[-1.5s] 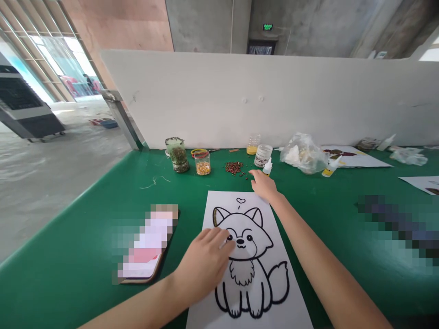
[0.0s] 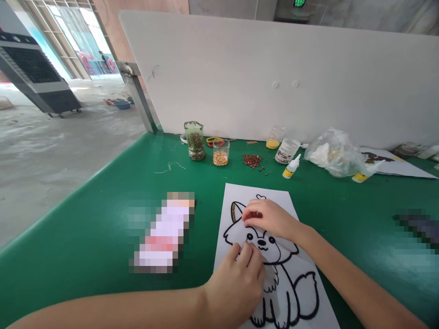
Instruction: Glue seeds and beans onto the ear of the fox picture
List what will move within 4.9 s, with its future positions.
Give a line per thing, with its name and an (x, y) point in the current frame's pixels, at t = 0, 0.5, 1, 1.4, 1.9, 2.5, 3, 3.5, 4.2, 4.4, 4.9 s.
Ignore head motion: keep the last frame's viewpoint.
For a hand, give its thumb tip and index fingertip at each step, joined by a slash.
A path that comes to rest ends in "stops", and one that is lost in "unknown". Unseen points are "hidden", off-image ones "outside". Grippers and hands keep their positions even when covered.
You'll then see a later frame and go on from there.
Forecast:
right hand: (246, 223)/(246, 224) (251, 225)/(248, 224) (248, 224)/(246, 226) (240, 217)/(241, 219) (245, 216)/(240, 217) (244, 215)/(240, 220) stops

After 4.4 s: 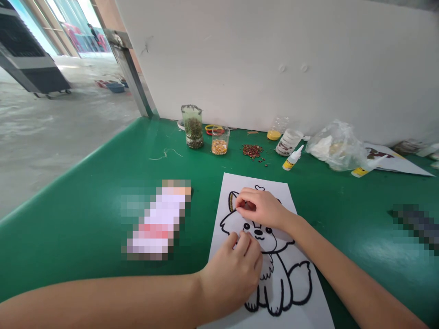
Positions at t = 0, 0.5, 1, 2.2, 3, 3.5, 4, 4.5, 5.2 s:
small green mung bean: hidden hidden hidden hidden hidden (263, 159) (265, 157) (236, 205) (240, 204)
right hand: (241, 209)/(239, 211) (241, 208)/(239, 211) (241, 208)/(238, 211) (270, 175)/(265, 172) (267, 159)/(261, 157) (267, 160)/(263, 160) (266, 156)/(265, 157) (241, 207)/(239, 211) (245, 206)/(243, 209)

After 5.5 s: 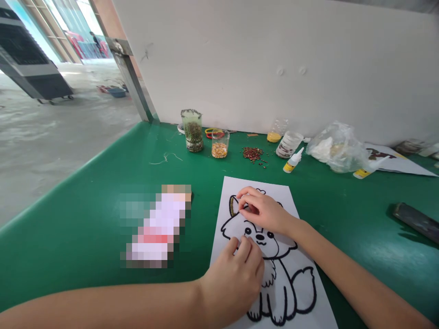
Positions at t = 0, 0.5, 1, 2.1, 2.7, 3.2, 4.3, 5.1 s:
right hand: (244, 211)/(243, 213) (240, 211)/(239, 214) (240, 210)/(239, 214) (240, 211)/(240, 215) (261, 183)/(259, 183) (268, 161)/(264, 159) (241, 210)/(240, 211) (242, 209)/(240, 211)

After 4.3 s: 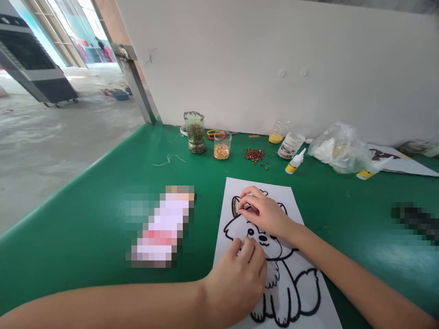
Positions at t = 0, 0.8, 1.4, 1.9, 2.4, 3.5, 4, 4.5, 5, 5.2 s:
right hand: (244, 210)/(242, 212) (244, 210)/(243, 212) (242, 210)/(241, 213) (242, 210)/(241, 213) (242, 210)/(242, 213) (268, 179)/(268, 179) (264, 156)/(260, 158) (263, 159)/(260, 162) stops

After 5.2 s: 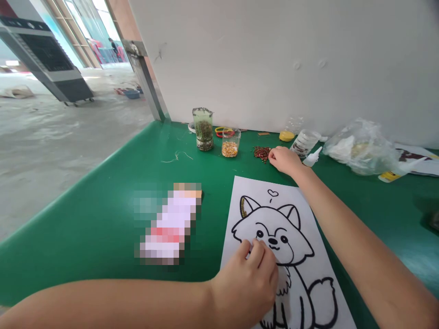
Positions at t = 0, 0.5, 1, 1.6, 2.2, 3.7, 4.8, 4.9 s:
small green mung bean: (270, 159) (254, 203) (253, 205) (286, 186) (284, 189) (271, 192) (256, 203) (256, 203)
right hand: (273, 157)/(271, 161) (257, 204)/(256, 206) (258, 207)/(257, 211) (286, 184)/(287, 186) (288, 193)/(289, 194) (273, 194)/(274, 197) (262, 205)/(258, 208) (261, 203)/(257, 206)

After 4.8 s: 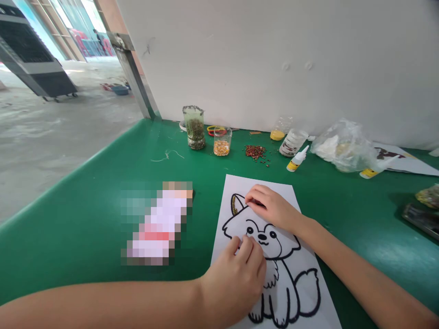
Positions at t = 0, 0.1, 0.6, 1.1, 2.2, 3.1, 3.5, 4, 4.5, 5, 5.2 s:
small green mung bean: (246, 201) (246, 201) (247, 197) (256, 183) (244, 196) (237, 205) (236, 205) (236, 205) (236, 205) (237, 205) hidden
right hand: (251, 202)/(247, 205) (250, 201)/(247, 204) (251, 197)/(248, 200) (261, 184)/(257, 184) (249, 198)/(248, 201) (241, 205)/(241, 210) (241, 205)/(240, 210) (240, 205)/(240, 210) (240, 205)/(240, 210) (240, 205)/(240, 210) (253, 187)/(252, 190)

